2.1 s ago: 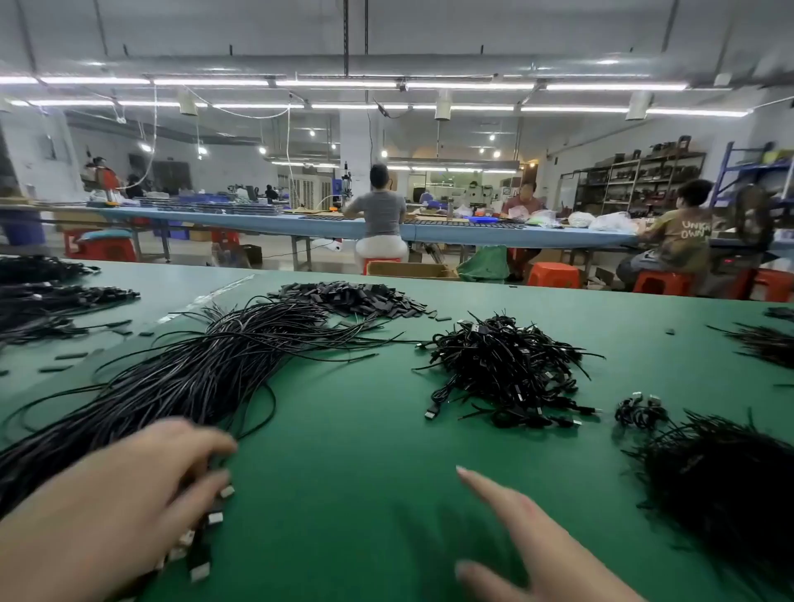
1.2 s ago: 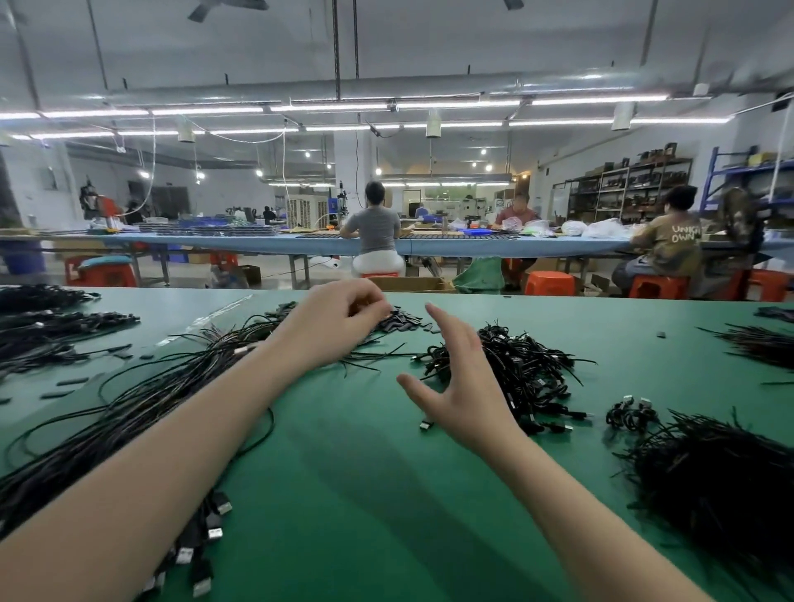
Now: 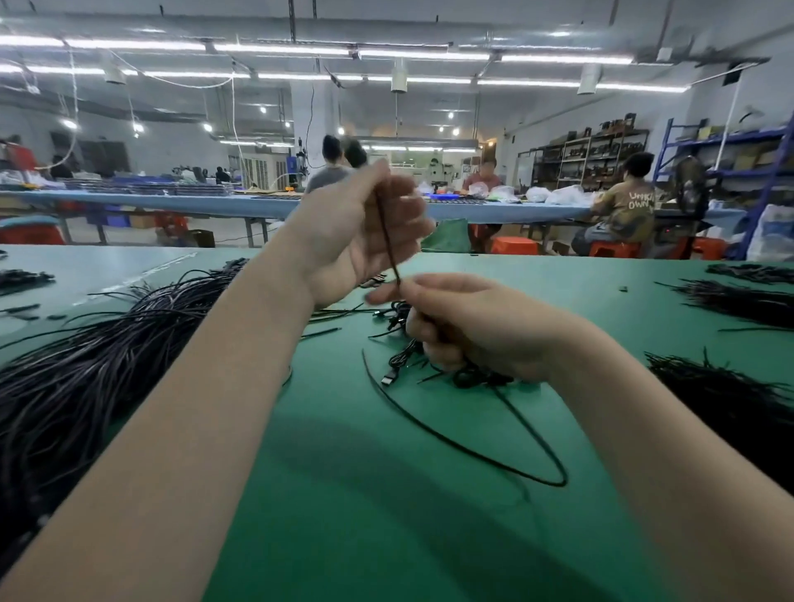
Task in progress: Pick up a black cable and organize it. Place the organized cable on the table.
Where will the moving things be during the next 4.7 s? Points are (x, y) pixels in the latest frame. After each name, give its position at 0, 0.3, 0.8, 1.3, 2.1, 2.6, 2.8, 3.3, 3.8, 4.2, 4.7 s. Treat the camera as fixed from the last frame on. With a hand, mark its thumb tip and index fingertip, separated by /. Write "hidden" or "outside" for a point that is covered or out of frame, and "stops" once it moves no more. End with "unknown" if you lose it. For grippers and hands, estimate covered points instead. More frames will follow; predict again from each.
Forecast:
black USB cable: (496, 391) (389, 288) (356, 282) (385, 246) (405, 315) (428, 316) (429, 318) (436, 389) (397, 361) (390, 334) (390, 339)
left hand: (396, 166)/(418, 192) (434, 261)/(441, 324) (419, 228)/(423, 288) (400, 202)/(398, 237) (407, 231)/(410, 250) (430, 276)/(442, 304) (434, 286)/(447, 322) (412, 377)/(417, 378) (395, 365)/(379, 380) (390, 351)/(379, 378) (395, 359)/(389, 380)
right hand: (398, 290)/(374, 311) (451, 243)/(463, 281) (421, 292)/(448, 328) (420, 317)/(434, 354) (437, 270)/(414, 299) (407, 322)/(417, 320) (422, 324)/(424, 329) (421, 386)/(438, 396) (513, 359)/(515, 332) (647, 414)/(630, 407) (434, 333)/(437, 338)

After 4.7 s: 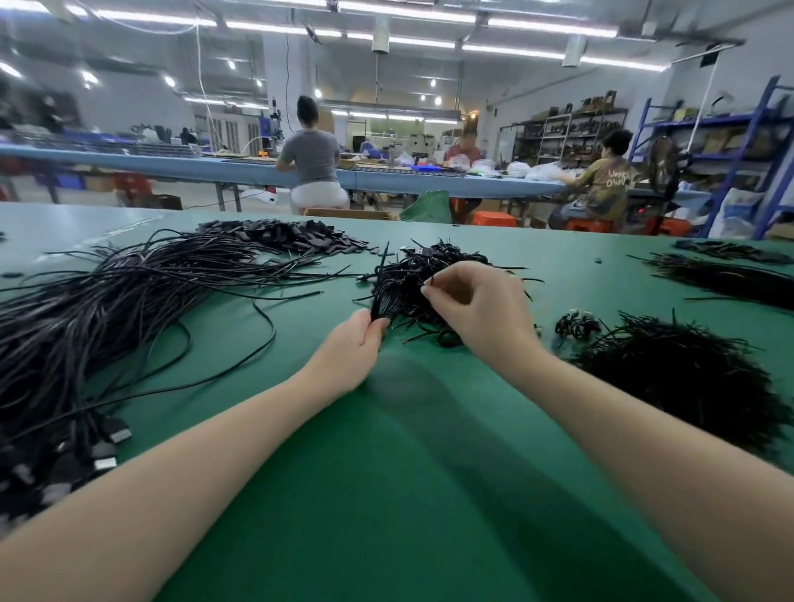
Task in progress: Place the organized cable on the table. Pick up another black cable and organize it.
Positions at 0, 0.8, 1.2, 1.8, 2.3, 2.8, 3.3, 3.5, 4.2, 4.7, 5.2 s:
black USB cable: (377, 298) (428, 343) (399, 311) (404, 321) (406, 319) (412, 311) (394, 314) (408, 320) (413, 311) hidden hidden
black USB cable: hidden hidden hidden hidden hidden hidden hidden hidden (272, 333) (261, 321) (299, 240)
black twist tie: (424, 285) (427, 326) (412, 317) (411, 327) (410, 325) (414, 313) (408, 314) (419, 314) (419, 297) hidden hidden
left hand: (382, 317)/(376, 338) (411, 352)/(402, 353) (405, 317)/(406, 319) (407, 324)/(406, 323) (407, 319)/(395, 342) (407, 318)/(415, 305) (392, 315)/(404, 317) (394, 324)/(422, 307) (384, 304)/(380, 292) unknown
right hand: (423, 289)/(426, 294) (425, 324)/(437, 326) (408, 319)/(416, 325) (409, 330)/(415, 338) (419, 332)/(425, 339) (416, 316)/(416, 321) (425, 313)/(426, 322) (428, 317)/(427, 315) (429, 299)/(429, 300) (270, 317)/(257, 288) (304, 226)/(303, 236)

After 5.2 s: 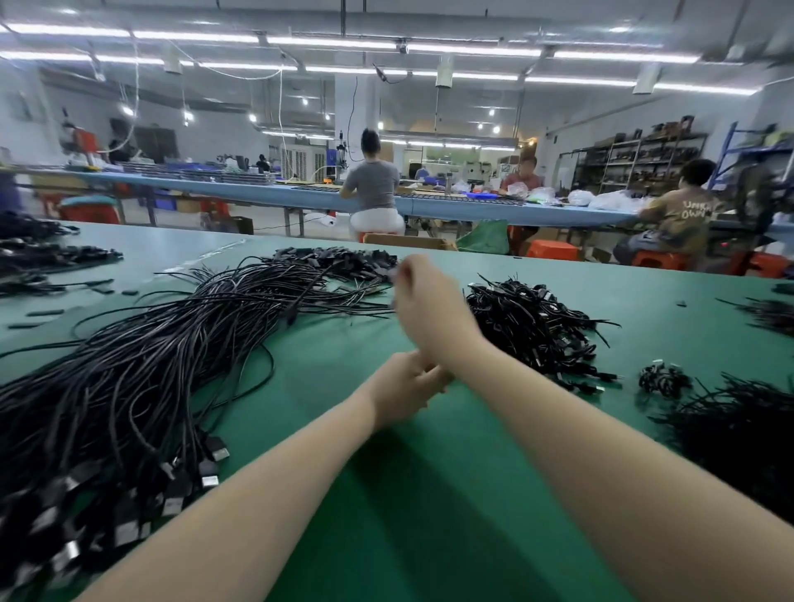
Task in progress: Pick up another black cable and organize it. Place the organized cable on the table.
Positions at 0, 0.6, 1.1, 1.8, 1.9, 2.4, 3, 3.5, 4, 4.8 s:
black USB cable: (385, 283) (437, 347) (417, 374) (409, 329) (415, 379) (439, 286) (448, 326) (457, 330) (464, 355) (477, 372)
left hand: (455, 361)/(445, 386) (406, 216)/(436, 267) (483, 320)/(474, 410) (482, 269)/(494, 355) (494, 344)/(465, 441) (433, 208)/(495, 242) (465, 281)/(495, 314) (477, 259)/(481, 289) (488, 302)/(493, 327) (481, 326)/(491, 361)
right hand: (390, 271)/(388, 279) (451, 371)/(437, 381) (476, 344)/(496, 390) (452, 395)/(449, 411) (460, 379)/(467, 398) (433, 405)/(411, 418) (475, 357)/(454, 338) (473, 348)/(449, 357) (472, 360)/(465, 374) (451, 384)/(467, 398)

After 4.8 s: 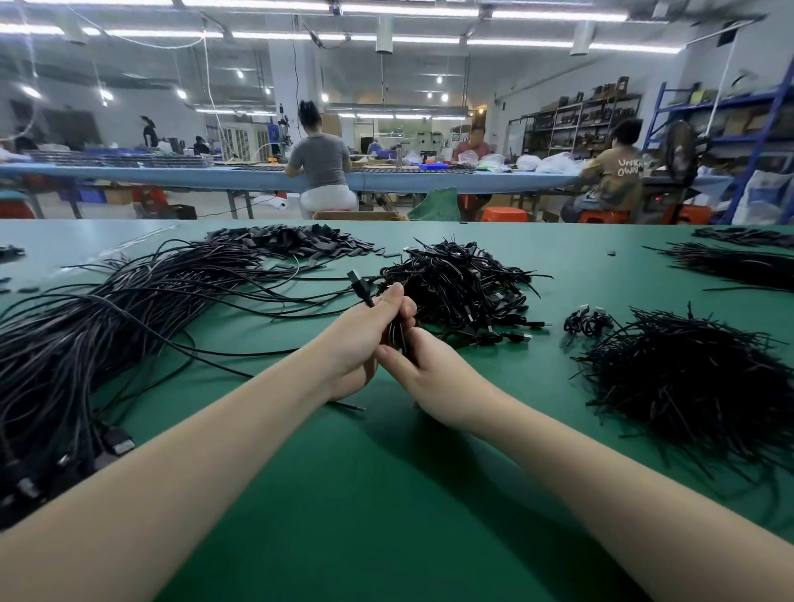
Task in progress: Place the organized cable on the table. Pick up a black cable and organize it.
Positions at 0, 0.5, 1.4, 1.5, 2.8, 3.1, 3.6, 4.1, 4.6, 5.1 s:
black USB cable: (397, 330) (429, 315) (394, 322) (390, 306) (303, 274) (278, 244) (370, 241) (409, 332) (433, 352) (420, 319)
black twist tie: hidden hidden hidden hidden (386, 346) (383, 347) (402, 322) (416, 327) (428, 345) (428, 331)
left hand: (399, 283)/(408, 317) (380, 282)/(377, 266) (395, 330)/(380, 356) (388, 321)/(377, 347) (299, 286)/(295, 303) (281, 253)/(283, 274) (369, 252)/(366, 278) (413, 342)/(395, 357) (417, 364)/(403, 355) (421, 330)/(419, 342)
right hand: (372, 344)/(388, 357) (426, 331)/(436, 356) (533, 313)/(543, 289) (550, 352)/(557, 339) (390, 352)/(387, 355) (387, 351)/(384, 357) (401, 327)/(400, 330) (420, 326)/(417, 326) (423, 329)/(430, 337) (422, 331)/(422, 334)

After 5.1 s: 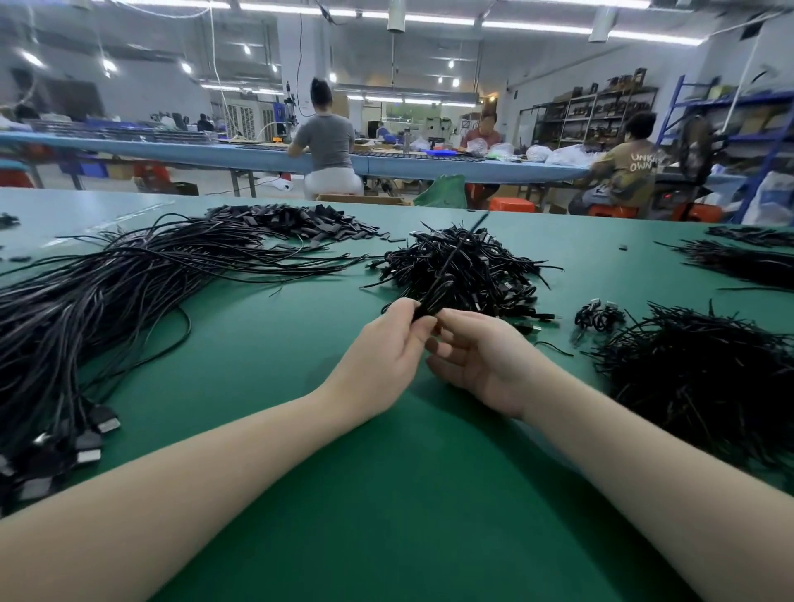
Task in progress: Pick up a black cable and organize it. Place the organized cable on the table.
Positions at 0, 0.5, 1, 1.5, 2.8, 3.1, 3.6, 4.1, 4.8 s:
black USB cable: (428, 305) (424, 316) (426, 312) (405, 327) (419, 304) (427, 296) (420, 309) (485, 184) hidden
black twist tie: (435, 318) (426, 324) (424, 323) (415, 316) (430, 293) (437, 290) (432, 294) (491, 180) hidden
left hand: (429, 317)/(426, 329) (413, 305)/(416, 323) (416, 308)/(418, 323) (419, 305)/(408, 351) (419, 283)/(428, 282) (413, 297)/(443, 280) (431, 291)/(431, 296) (306, 287)/(306, 294) (66, 328)/(11, 328)
right hand: (429, 318)/(430, 321) (429, 315)/(427, 322) (426, 325)/(426, 334) (431, 325)/(435, 329) (451, 288)/(451, 299) (453, 288)/(452, 293) (443, 294)/(442, 301) (513, 182)/(507, 174) (433, 349)/(419, 352)

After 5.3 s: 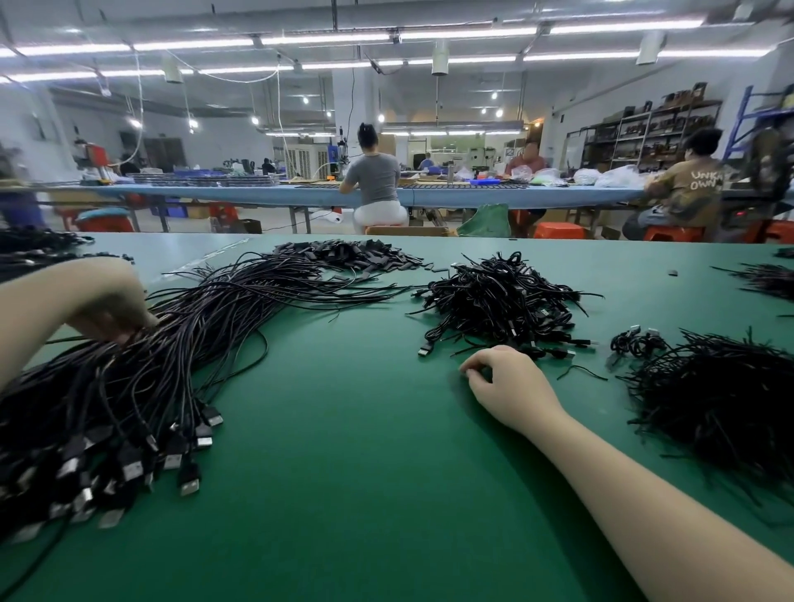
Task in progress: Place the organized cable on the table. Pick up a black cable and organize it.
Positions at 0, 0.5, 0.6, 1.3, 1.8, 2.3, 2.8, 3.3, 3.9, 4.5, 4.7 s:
black USB cable: hidden (302, 79) (422, 179) (566, 369) (535, 394) (441, 339) (429, 268) (425, 315) (410, 323) (429, 271) (440, 297)
right hand: (472, 369)/(457, 373) (464, 353)/(463, 322) (446, 327)/(475, 267) (519, 302)/(512, 312) (473, 283)/(462, 298) (433, 325)/(417, 356) (441, 279)/(426, 304) (470, 268)/(465, 301) (478, 277)/(478, 303) (444, 320)/(437, 339) (459, 306)/(447, 305)

